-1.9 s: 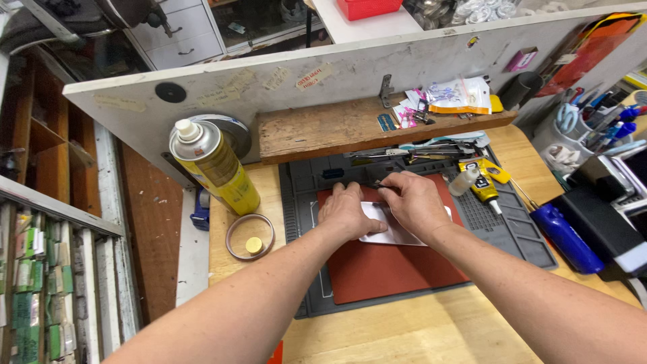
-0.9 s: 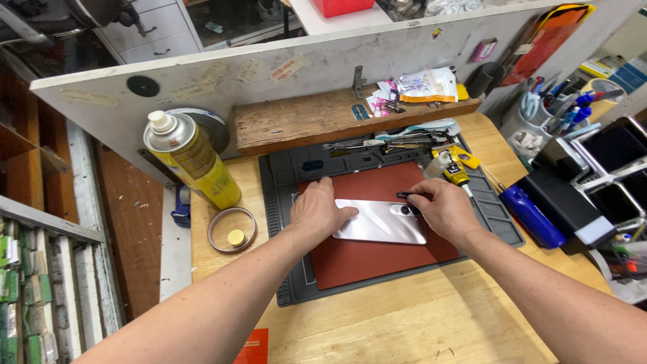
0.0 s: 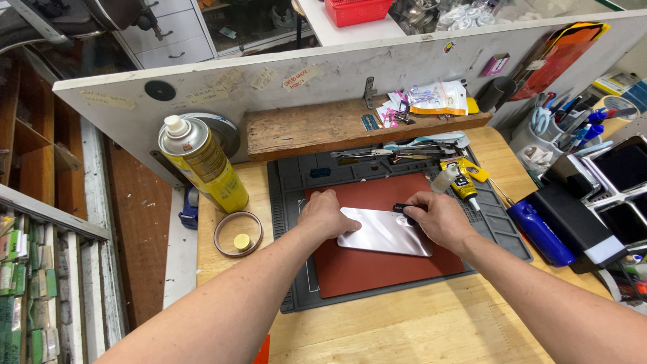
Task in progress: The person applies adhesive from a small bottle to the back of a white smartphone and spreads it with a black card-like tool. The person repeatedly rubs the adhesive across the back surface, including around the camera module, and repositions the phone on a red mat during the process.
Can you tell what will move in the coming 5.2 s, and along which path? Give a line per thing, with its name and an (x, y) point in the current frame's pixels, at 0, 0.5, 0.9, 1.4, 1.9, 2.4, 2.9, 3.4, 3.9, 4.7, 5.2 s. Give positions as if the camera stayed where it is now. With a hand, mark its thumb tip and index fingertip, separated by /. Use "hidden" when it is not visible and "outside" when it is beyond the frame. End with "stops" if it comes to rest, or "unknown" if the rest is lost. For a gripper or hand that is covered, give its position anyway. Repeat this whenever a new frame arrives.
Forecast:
black card-like tool: (403, 208) (403, 208) (404, 210) (400, 211) (400, 207) (398, 207) (396, 210) (390, 206) (390, 206) (390, 209) (387, 205)
right hand: (405, 210)/(407, 211) (406, 210)/(408, 210) (406, 213)/(409, 209) (402, 214)/(404, 210) (401, 211)/(404, 210) (400, 213)/(405, 209) (395, 215)/(400, 209) (390, 211)/(396, 210) (390, 211)/(394, 214) (390, 214)/(396, 211) (384, 212)/(391, 210)

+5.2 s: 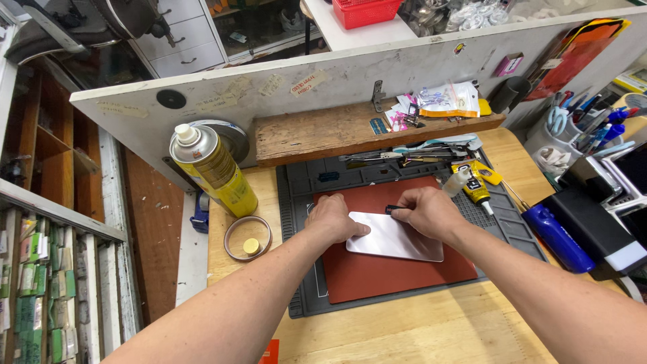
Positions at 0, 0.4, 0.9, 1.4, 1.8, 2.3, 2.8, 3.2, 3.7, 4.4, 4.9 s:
left hand: (370, 234)/(345, 212) (369, 234)/(344, 210) (369, 233)/(344, 213) (368, 233)/(343, 214) (369, 233)/(344, 213) (369, 233)/(345, 215) (369, 233)/(344, 211) (368, 234)/(344, 211) (369, 233)/(344, 212) (329, 199)/(321, 193) (326, 197)/(321, 191)

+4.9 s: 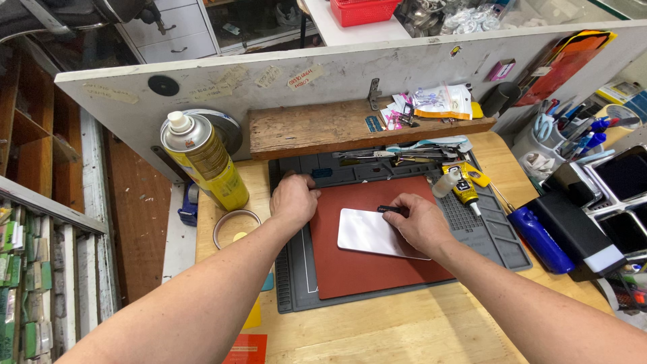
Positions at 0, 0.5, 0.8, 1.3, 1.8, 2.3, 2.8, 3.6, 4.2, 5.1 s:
left hand: (318, 194)/(313, 187) (318, 188)/(314, 187) (317, 186)/(314, 186) (345, 193)/(347, 193) (386, 207)/(381, 204) (401, 203)/(397, 205) (394, 201)/(389, 202) (372, 253)/(362, 211) (372, 263)/(367, 212) (364, 264)/(364, 210)
right hand: (386, 217)/(393, 214) (386, 216)/(394, 212) (387, 215)/(394, 212) (389, 206)/(393, 187) (391, 204)/(388, 203) (409, 185)/(404, 187) (390, 213)/(390, 211) (407, 215)/(410, 200) (388, 212)/(392, 207) (443, 196)/(469, 189)

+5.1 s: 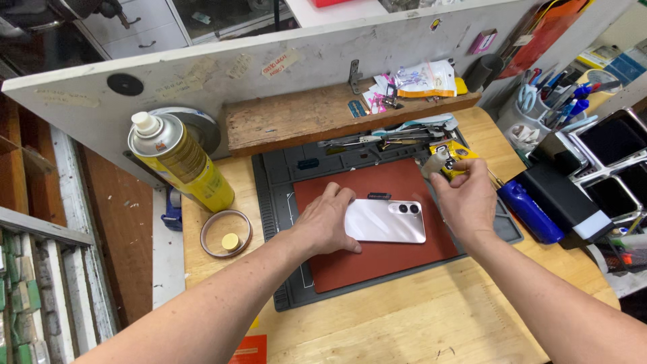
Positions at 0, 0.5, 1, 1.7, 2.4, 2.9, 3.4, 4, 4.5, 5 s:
black card-like tool: (379, 196) (379, 196) (379, 196) (379, 196) (379, 196) (381, 191) (372, 193) (368, 188) stops
small clear bottle: (435, 164) (434, 158) (408, 199) (458, 174) (444, 169) stops
left hand: (359, 253)/(354, 198) (359, 247)/(355, 201) (361, 235)/(349, 196) (359, 242)/(353, 196) (358, 243)/(351, 193) (351, 240)/(332, 202) stops
right hand: (432, 177)/(458, 168) (426, 160)/(443, 149) (405, 212)/(405, 187) (450, 173)/(448, 163) (434, 187)/(459, 145) (383, 197)/(385, 177) (376, 195)/(379, 190) (371, 194)/(375, 185) (371, 194)/(374, 192) (367, 193)/(373, 190)

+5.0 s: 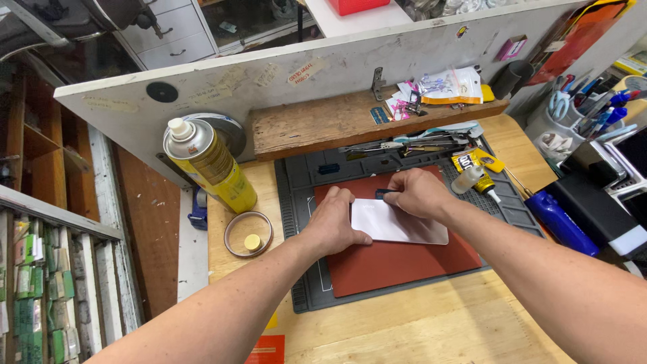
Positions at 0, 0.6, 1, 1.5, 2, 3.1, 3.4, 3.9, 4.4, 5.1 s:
white smartphone: (398, 221) (396, 221) (396, 222) (397, 222) (394, 223) (396, 221) (405, 221) (390, 241) (390, 245) (394, 222)
black card-like tool: (386, 194) (376, 196) (377, 198) (369, 194) (366, 197) (389, 167) (455, 187) (436, 202) (424, 201) (425, 205)
left hand: (369, 246)/(352, 204) (370, 246)/(352, 203) (370, 246)/(351, 203) (369, 245)/(352, 202) (374, 246)/(354, 186) (380, 244)/(356, 201) (396, 247)/(382, 207) (404, 265)/(375, 221) (402, 249)/(375, 220) (396, 238)/(385, 248)
right hand: (387, 199)/(393, 197) (379, 201)/(383, 196) (380, 202)/(382, 199) (368, 198)/(375, 196) (367, 201)/(371, 194) (391, 172)/(396, 170) (455, 193)/(458, 199) (438, 209)/(441, 207) (426, 206)/(429, 205) (427, 209)/(429, 204)

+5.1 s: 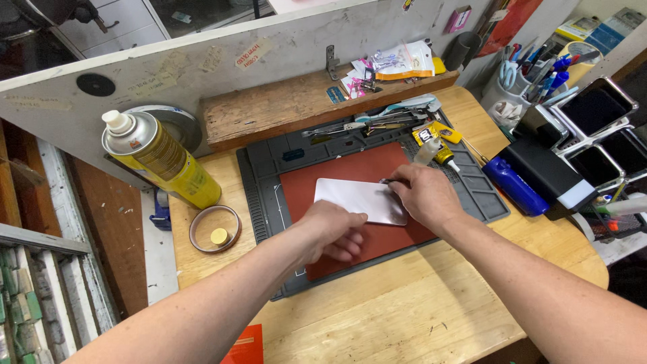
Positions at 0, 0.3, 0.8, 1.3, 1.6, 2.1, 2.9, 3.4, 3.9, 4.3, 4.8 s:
black card-like tool: (389, 181) (385, 179) (384, 180) (384, 179) (384, 180) (384, 181) (384, 179) (383, 182) (379, 181) (366, 184) (366, 185)
left hand: (363, 216)/(355, 228) (357, 226)/(344, 185) stops
right hand: (391, 185)/(394, 180) (388, 184)/(391, 178) (387, 183)/(392, 178) (386, 182)/(391, 176) (388, 184)/(393, 180) (386, 186)/(391, 182) (386, 184)/(393, 183) (387, 184)/(392, 183) (383, 185)/(390, 180) (371, 187)/(375, 182) (369, 187)/(374, 183)

